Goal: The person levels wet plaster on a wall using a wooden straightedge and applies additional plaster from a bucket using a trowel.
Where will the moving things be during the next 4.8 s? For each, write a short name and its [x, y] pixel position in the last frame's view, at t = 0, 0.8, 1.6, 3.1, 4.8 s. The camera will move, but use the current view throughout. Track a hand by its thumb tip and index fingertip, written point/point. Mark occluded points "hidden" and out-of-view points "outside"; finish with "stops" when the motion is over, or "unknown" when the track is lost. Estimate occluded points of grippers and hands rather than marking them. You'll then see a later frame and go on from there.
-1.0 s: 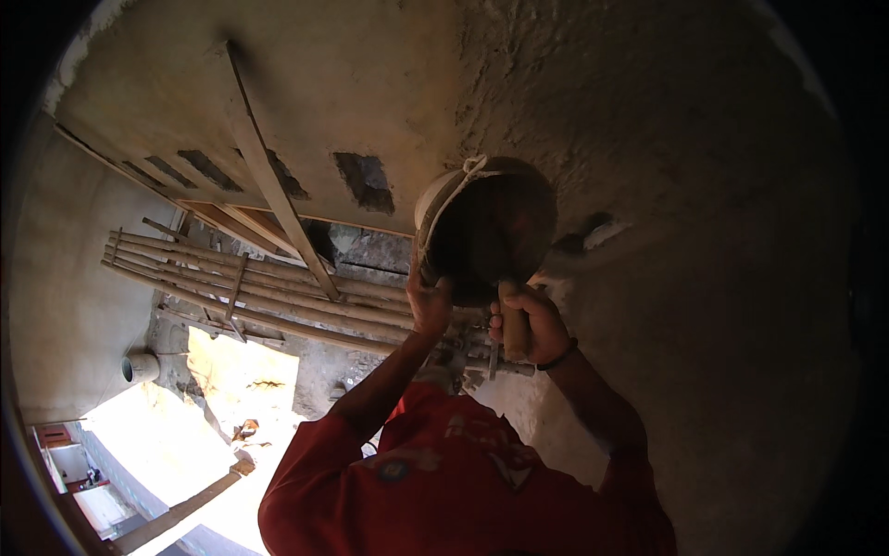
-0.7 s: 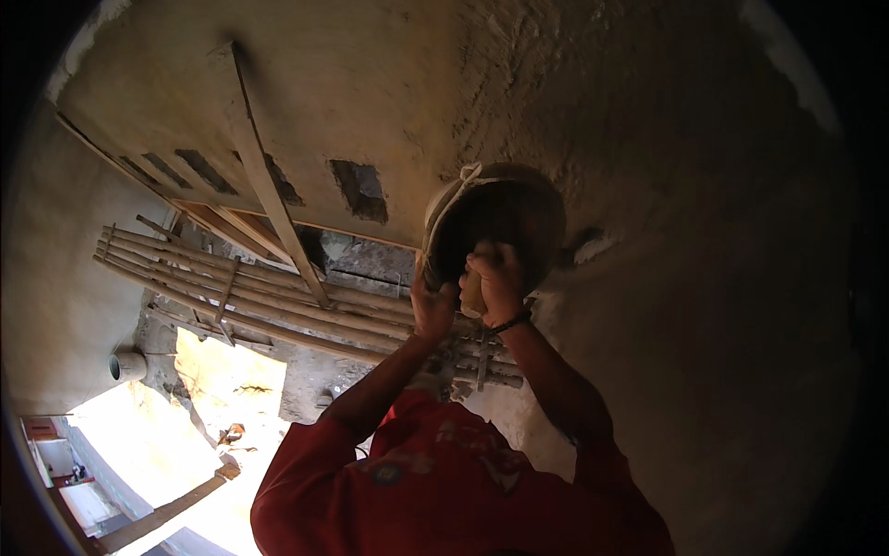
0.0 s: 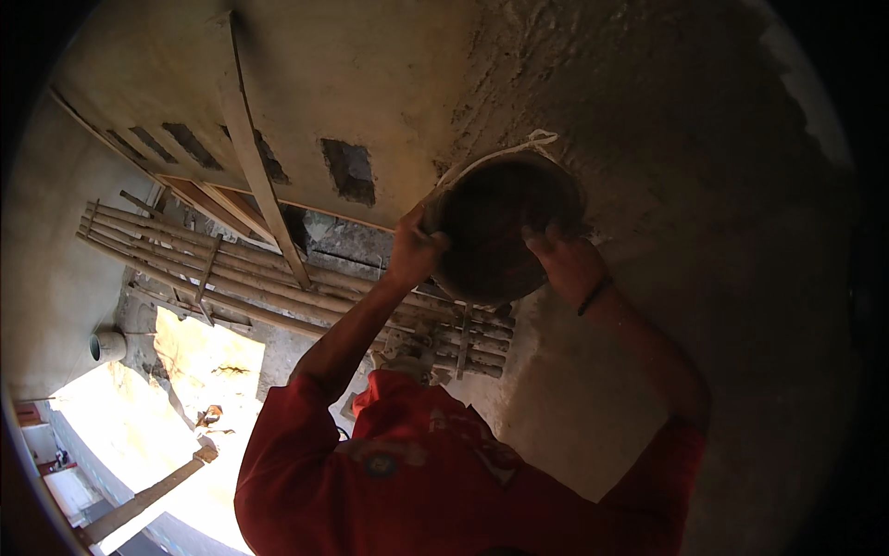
plaster bucket with rope handle: [503, 228] [523, 205] [519, 188] [542, 197] [455, 303]
metal trowel with wooden handle: [528, 232] [542, 244] [597, 252] [557, 274] [512, 373]
left hand: [442, 238]/[448, 200] [471, 239]/[464, 190] [469, 235]/[446, 181] [477, 221]/[468, 173] [414, 305]/[411, 294]
right hand: [550, 254]/[534, 233] [557, 274]/[551, 238] [601, 296]/[601, 262] [572, 288]/[566, 252] [531, 395]/[531, 386]

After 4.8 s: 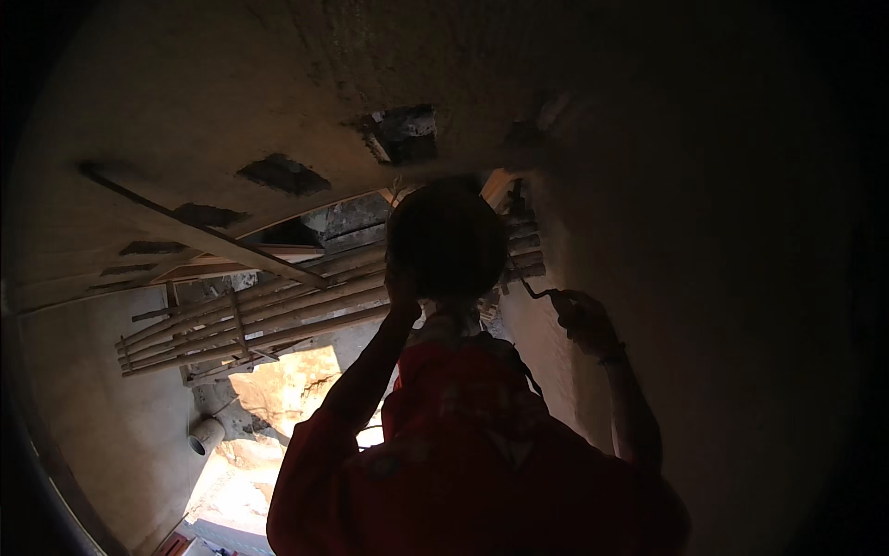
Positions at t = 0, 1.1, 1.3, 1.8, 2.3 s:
plaster bucket with rope handle: [446, 242] [497, 267] [508, 253] [516, 239] [520, 244]
metal trowel with wooden handle: [532, 292] [492, 416] [482, 426] [477, 391] [444, 451]
left hand: [410, 262]/[403, 251] [478, 278]/[472, 271] [489, 267]/[484, 261] [499, 254]/[492, 250] [466, 256]/[468, 242]
right hand: [561, 308]/[559, 297] [501, 420]/[498, 427] [475, 433]/[482, 429] [476, 408]/[480, 411] [447, 455]/[440, 462]

